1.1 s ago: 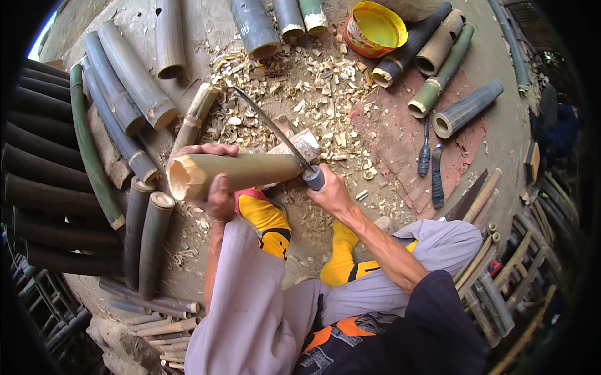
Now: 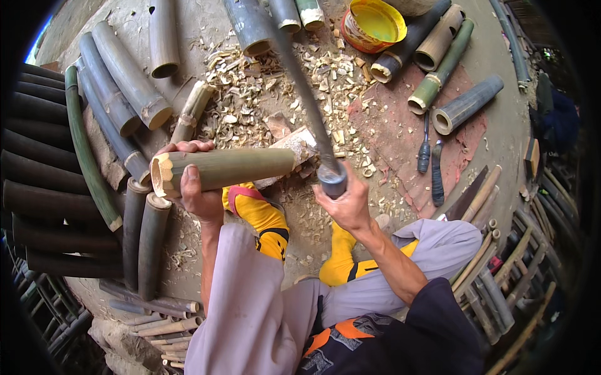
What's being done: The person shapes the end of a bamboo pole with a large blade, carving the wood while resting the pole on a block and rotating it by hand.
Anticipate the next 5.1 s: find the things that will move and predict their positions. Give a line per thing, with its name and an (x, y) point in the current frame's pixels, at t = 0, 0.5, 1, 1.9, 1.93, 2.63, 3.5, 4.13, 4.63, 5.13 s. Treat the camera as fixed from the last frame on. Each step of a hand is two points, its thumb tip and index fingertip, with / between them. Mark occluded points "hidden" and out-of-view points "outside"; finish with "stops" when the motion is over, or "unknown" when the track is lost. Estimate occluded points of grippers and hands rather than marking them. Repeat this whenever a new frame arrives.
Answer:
olive-tan bamboo tube with carved end: (224, 169) (226, 175) (230, 170) (229, 172) (230, 171) (233, 178) (226, 178) (240, 185) (228, 179) (242, 184)
large machete with blue-banded handle: (308, 103) (333, 107) (320, 162) (285, 135) (285, 138) (329, 106) (292, 114) (295, 148) (321, 103) (319, 116)
left hand: (189, 169)/(169, 143) (203, 185)/(179, 148) (185, 164)/(167, 148) (188, 174)/(165, 145) (180, 170)/(161, 146) (185, 187)/(163, 167) (163, 197)/(143, 174) (207, 220)/(186, 180) (174, 203)/(164, 171) (206, 219)/(183, 185)
right hand: (318, 187)/(328, 171) (311, 190)/(319, 176) (312, 188)/(321, 176) (314, 185)/(315, 174) (315, 186)/(317, 175) (313, 188)/(322, 175) (312, 189)/(319, 176) (312, 184)/(317, 171) (311, 184)/(324, 170) (311, 186)/(317, 173)

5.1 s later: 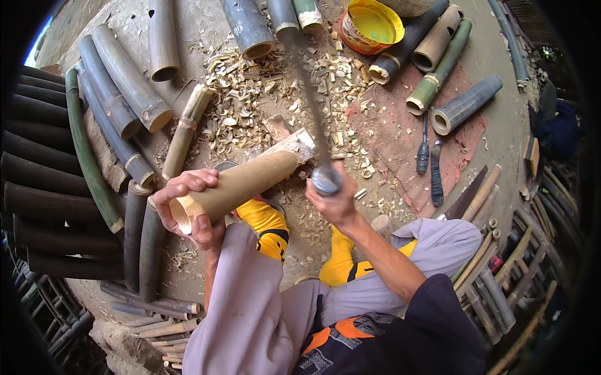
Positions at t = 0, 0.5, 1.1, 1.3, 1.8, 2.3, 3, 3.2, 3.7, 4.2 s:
olive-tan bamboo tube with carved end: (237, 186) (243, 185) (245, 169) (266, 185) (326, 147) (333, 148) (446, 114) (438, 102) stops
large machete with blue-banded handle: (313, 117) (288, 136) (386, 139) (382, 145) stops
left hand: (202, 221)/(179, 188) (199, 224)/(183, 186) (173, 170)/(182, 155) (203, 154)/(212, 142) (275, 327)/(328, 247) outside outside/(329, 371) (262, 241)/(268, 218) (205, 205)/(196, 195) (197, 240)/(182, 230)
right hand: (306, 187)/(312, 174) (313, 187)/(316, 172) (366, 176)/(389, 167) (316, 208)/(333, 165) (321, 198)/(334, 174) (323, 193)/(337, 176) (432, 127)/(455, 128) (386, 140)/(401, 120) (299, 159)/(301, 120) (290, 173)/(300, 154)

